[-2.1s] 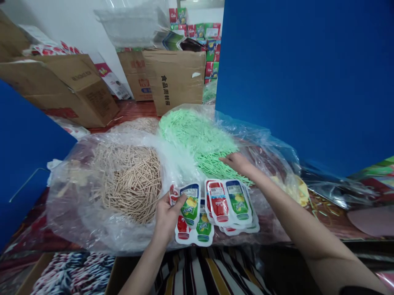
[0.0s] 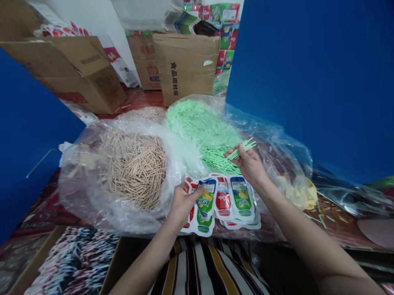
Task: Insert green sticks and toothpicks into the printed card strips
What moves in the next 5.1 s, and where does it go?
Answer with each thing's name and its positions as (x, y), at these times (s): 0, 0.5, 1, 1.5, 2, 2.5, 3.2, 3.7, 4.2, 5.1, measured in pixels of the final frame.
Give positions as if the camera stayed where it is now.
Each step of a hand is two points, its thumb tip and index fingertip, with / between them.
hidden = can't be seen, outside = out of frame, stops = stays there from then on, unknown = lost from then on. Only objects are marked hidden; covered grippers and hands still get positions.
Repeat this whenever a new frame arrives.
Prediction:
red and green printed twin pouch: (200, 194) (203, 193) (204, 192) (205, 193) (207, 188) (218, 163) (217, 160) (212, 170) (208, 172) (226, 187)
small bunch of green sticks: (241, 149) (224, 160) (227, 160) (224, 165) (221, 164) (230, 142) hidden hidden hidden hidden
left hand: (206, 187)/(203, 186) (211, 186)/(208, 183) (212, 185)/(209, 182) (213, 185)/(209, 183) (213, 181)/(210, 178) (227, 157)/(221, 156) (221, 155)/(217, 159) (213, 160)/(211, 166) (209, 172)/(207, 169) (225, 189)/(223, 185)
right hand: (239, 145)/(235, 149) (224, 157)/(218, 164) (225, 159)/(217, 163) (222, 163)/(213, 168) (217, 165)/(207, 167) (238, 133)/(227, 131) (224, 158)/(220, 142) (217, 171)/(218, 154) (216, 174)/(216, 169) (238, 187)/(237, 171)

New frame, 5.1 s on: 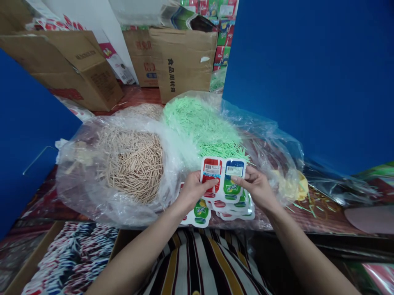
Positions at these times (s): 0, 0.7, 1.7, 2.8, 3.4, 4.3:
red and green printed twin pouch: (222, 179) (222, 187) (225, 197) (178, 205) (147, 204) (163, 189)
left hand: (220, 181)/(219, 177) (209, 187)/(211, 183) (211, 191)/(215, 192) (173, 204)/(170, 209) (140, 203)/(143, 202) (156, 196)/(156, 189)
right hand: (233, 178)/(232, 164) (235, 192)/(231, 187) (248, 190)/(235, 185) (174, 196)/(170, 205) (142, 160)/(143, 162) (188, 197)/(177, 196)

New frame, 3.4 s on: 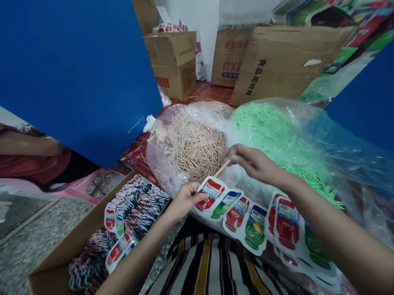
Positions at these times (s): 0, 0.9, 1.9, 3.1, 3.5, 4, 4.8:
red and green printed twin pouch: (217, 201) (250, 199) (252, 223) hidden (241, 216) stops
red and green printed twin pouch: (300, 232) (300, 232) (306, 227) (238, 210) (240, 211) (227, 210) (212, 208)
left hand: (211, 196)/(208, 195) (239, 202)/(243, 195) (257, 206)/(252, 205) (226, 194)/(227, 198) (229, 193)/(233, 195) (219, 195)/(218, 198) (202, 194)/(201, 198)
right hand: (231, 159)/(226, 161) (279, 223)/(265, 214) (319, 220)/(326, 202) (266, 206)/(259, 201) (245, 194)/(239, 191) (223, 189)/(226, 195) (208, 167)/(200, 167)

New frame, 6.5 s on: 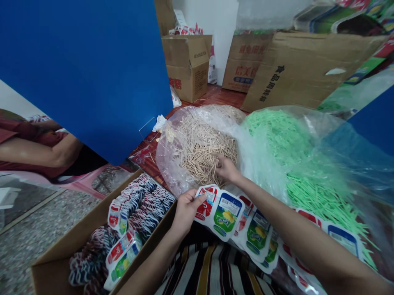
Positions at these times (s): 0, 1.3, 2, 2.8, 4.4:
red and green printed twin pouch: (217, 209) (218, 207) (224, 205) (219, 204) (214, 202)
small bunch of toothpicks: hidden (220, 163) (227, 170) (221, 172) (214, 173)
left hand: (207, 194)/(206, 198) (206, 192)/(206, 195) (215, 191)/(215, 192) (210, 191)/(211, 192) (204, 189)/(205, 192)
right hand: (215, 170)/(209, 161) (215, 161)/(215, 166) (222, 173)/(215, 171) (215, 176)/(206, 177) (208, 154)/(213, 156)

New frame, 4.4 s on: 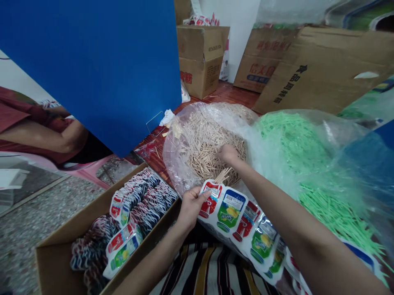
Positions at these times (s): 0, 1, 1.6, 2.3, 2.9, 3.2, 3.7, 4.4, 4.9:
red and green printed twin pouch: (220, 206) (231, 212) (238, 217) (270, 226) (287, 236) (288, 230) (300, 240) (312, 261) (306, 256)
left hand: (211, 191)/(211, 194) (223, 198)/(221, 197) (228, 196)/(227, 200) (265, 227)/(257, 223) (286, 236)/(274, 224) (285, 231)/(278, 222) (289, 242)/(290, 237) (326, 260)/(309, 246) (329, 262)/(310, 249)
right hand: (215, 155)/(220, 157) (233, 184)/(223, 183) (238, 207)/(233, 194) (276, 218)/(266, 208) (301, 227)/(292, 220) (315, 235)/(302, 232) (339, 264)/(322, 253) (364, 257)/(342, 252) (354, 240)/(358, 235)

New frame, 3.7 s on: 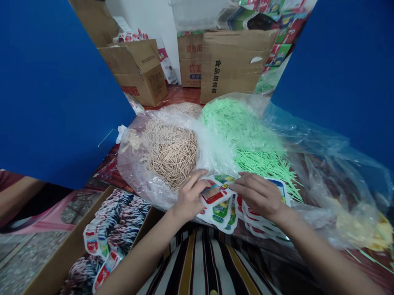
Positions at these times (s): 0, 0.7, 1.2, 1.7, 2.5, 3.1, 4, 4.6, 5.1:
red and green printed twin pouch: (219, 188) (231, 199) (232, 198) (231, 198) (232, 197) (236, 197) (248, 195) (249, 190) (250, 188)
small bunch of green sticks: hidden hidden hidden hidden hidden (304, 159) (288, 165) (273, 166) hidden
left hand: (214, 193)/(214, 189) (241, 194)/(235, 191) (243, 195)/(237, 193) (239, 194)/(234, 192) (240, 194)/(235, 191) (242, 193)/(237, 190) (255, 188)/(251, 185) (252, 183)/(251, 179) (252, 182)/(250, 181)
right hand: (240, 192)/(228, 190) (249, 181)/(247, 185) (278, 175)/(281, 171) (282, 170)/(286, 173) (278, 169)/(275, 174) (296, 159)/(286, 160) (285, 164)/(271, 168) (265, 169)/(263, 157) (264, 178)/(253, 166)

